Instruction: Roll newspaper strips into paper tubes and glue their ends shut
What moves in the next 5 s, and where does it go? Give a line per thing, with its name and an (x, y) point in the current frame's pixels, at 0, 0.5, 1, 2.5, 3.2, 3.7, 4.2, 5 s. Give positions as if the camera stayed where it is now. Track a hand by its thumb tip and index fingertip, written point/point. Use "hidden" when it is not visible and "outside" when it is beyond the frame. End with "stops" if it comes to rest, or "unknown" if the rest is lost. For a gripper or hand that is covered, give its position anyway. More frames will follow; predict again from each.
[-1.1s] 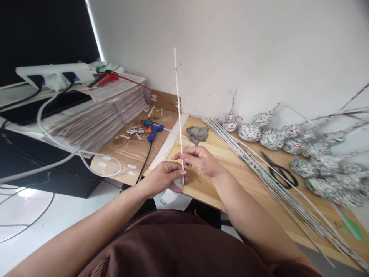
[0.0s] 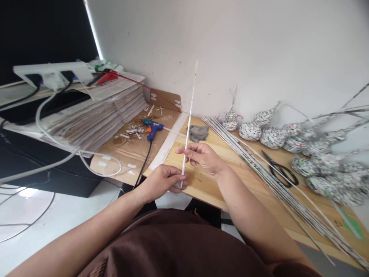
rolled newspaper tube: (189, 125) (193, 125) (192, 126) (190, 128) (185, 120) (187, 110) (191, 125) (180, 138)
left hand: (188, 177)/(189, 182) (189, 179)/(190, 183) (188, 178)/(189, 183) (186, 177)/(187, 181) (185, 176)/(186, 179) (187, 179)/(188, 182) (185, 180)/(188, 183) (175, 187)/(180, 188)
right hand: (182, 152)/(183, 157) (185, 149)/(187, 154) (184, 153)/(184, 156) (182, 149)/(177, 159) (180, 158)/(175, 162) (179, 160)/(178, 162) (188, 145)/(183, 154) (196, 134)/(201, 128)

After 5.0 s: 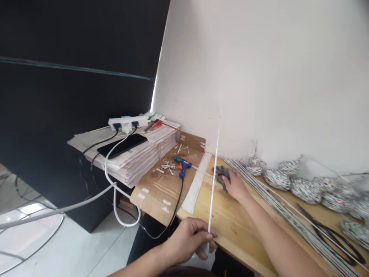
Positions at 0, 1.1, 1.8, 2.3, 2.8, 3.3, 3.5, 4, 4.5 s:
rolled newspaper tube: (214, 181) (204, 152) (231, 140) (212, 134) (207, 134) (237, 150) (231, 153) (257, 148) (251, 150)
left hand: (214, 236)/(216, 238) (213, 215)/(215, 214) (236, 179)/(237, 179) (223, 172)/(223, 171) (223, 167)/(225, 166) (233, 190)/(236, 198) (232, 189)/(234, 198) (232, 198)/(232, 203) (233, 199)/(234, 203)
right hand: (223, 176)/(226, 170) (234, 179)/(236, 172) (240, 180)/(236, 175) (234, 186)/(218, 174) (208, 267)/(200, 259) (239, 178)/(230, 174) (228, 180)/(220, 175) (229, 184)/(225, 184) (232, 182)/(231, 185)

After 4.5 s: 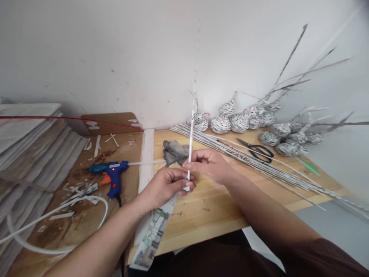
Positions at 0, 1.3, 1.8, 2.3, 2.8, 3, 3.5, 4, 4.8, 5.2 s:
rolled newspaper tube: (194, 105) (196, 103) (207, 104) (222, 101) (228, 98) (235, 97) (243, 94) (272, 122) (277, 131) (279, 156)
left hand: (194, 184)/(196, 184) (195, 186)/(196, 191) (195, 187)/(196, 189) (193, 185)/(196, 186) (190, 184)/(191, 182) (190, 183)/(190, 180) (187, 180)/(187, 178) (175, 166)/(176, 163) (175, 159)/(173, 154) (178, 163)/(179, 155)
right hand: (186, 166)/(186, 167) (186, 168)/(186, 170) (189, 166)/(189, 165) (192, 167)/(192, 163) (194, 163)/(192, 158) (194, 164)/(196, 162) (192, 164)/(191, 159) (193, 156)/(197, 157) (183, 161)/(184, 161) (189, 151)/(188, 149)

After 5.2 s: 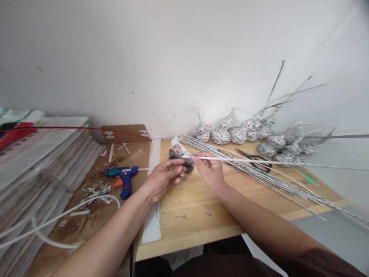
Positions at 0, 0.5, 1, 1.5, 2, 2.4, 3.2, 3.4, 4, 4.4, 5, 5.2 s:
rolled newspaper tube: (268, 162) (235, 175) (202, 160) (197, 170) (197, 180) (198, 183) (208, 200) (207, 204) (211, 204) (208, 210) (209, 210) (212, 211)
left hand: (184, 168)/(184, 161) (163, 151)/(163, 152) (155, 148)/(155, 147) (152, 146)/(153, 146) (148, 144)/(151, 146) (147, 143)/(151, 146) (152, 144)/(156, 150) (152, 144)/(156, 150) (155, 146)/(159, 149) (158, 147)/(161, 152) (147, 143)/(151, 147) (147, 142)/(151, 146)
right hand: (193, 158)/(192, 156) (170, 161)/(168, 153) (188, 161)/(185, 156) (186, 168)/(184, 169) (181, 173)/(180, 177) (180, 177)/(183, 181) (174, 167)/(176, 181) (170, 177)/(174, 178) (170, 171)/(172, 177) (174, 171)/(177, 183) (185, 182)/(184, 200) (195, 187)/(200, 208)

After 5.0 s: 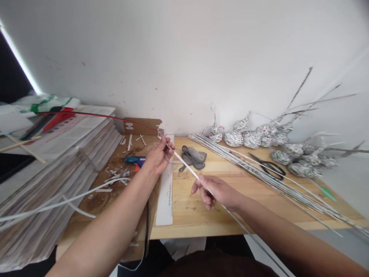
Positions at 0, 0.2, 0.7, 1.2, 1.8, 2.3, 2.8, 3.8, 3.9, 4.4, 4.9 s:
right hand: (199, 176)/(196, 192) (209, 182)/(213, 201) (186, 169)/(188, 174) (183, 161)/(184, 170) (182, 156)/(180, 171) (196, 172)/(194, 188) (204, 182)/(201, 201) (218, 198)/(216, 209) (217, 199)/(221, 207) (205, 188)/(203, 201) (190, 178)/(194, 185)

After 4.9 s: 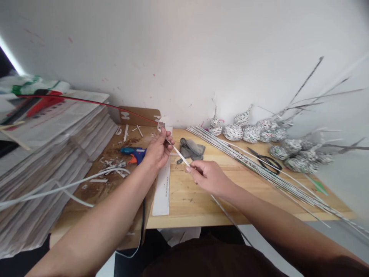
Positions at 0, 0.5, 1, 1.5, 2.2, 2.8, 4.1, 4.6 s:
rolled newspaper tube: (215, 199) (215, 193) (219, 195) (217, 197) (218, 188) (220, 194) (218, 186) (219, 185)
right hand: (187, 170)/(192, 177) (185, 162)/(191, 171) (186, 162)/(189, 169) (205, 180)/(202, 197) (201, 176)/(203, 183) (204, 176)/(209, 190) (202, 172)/(204, 177) (203, 170)/(199, 179)

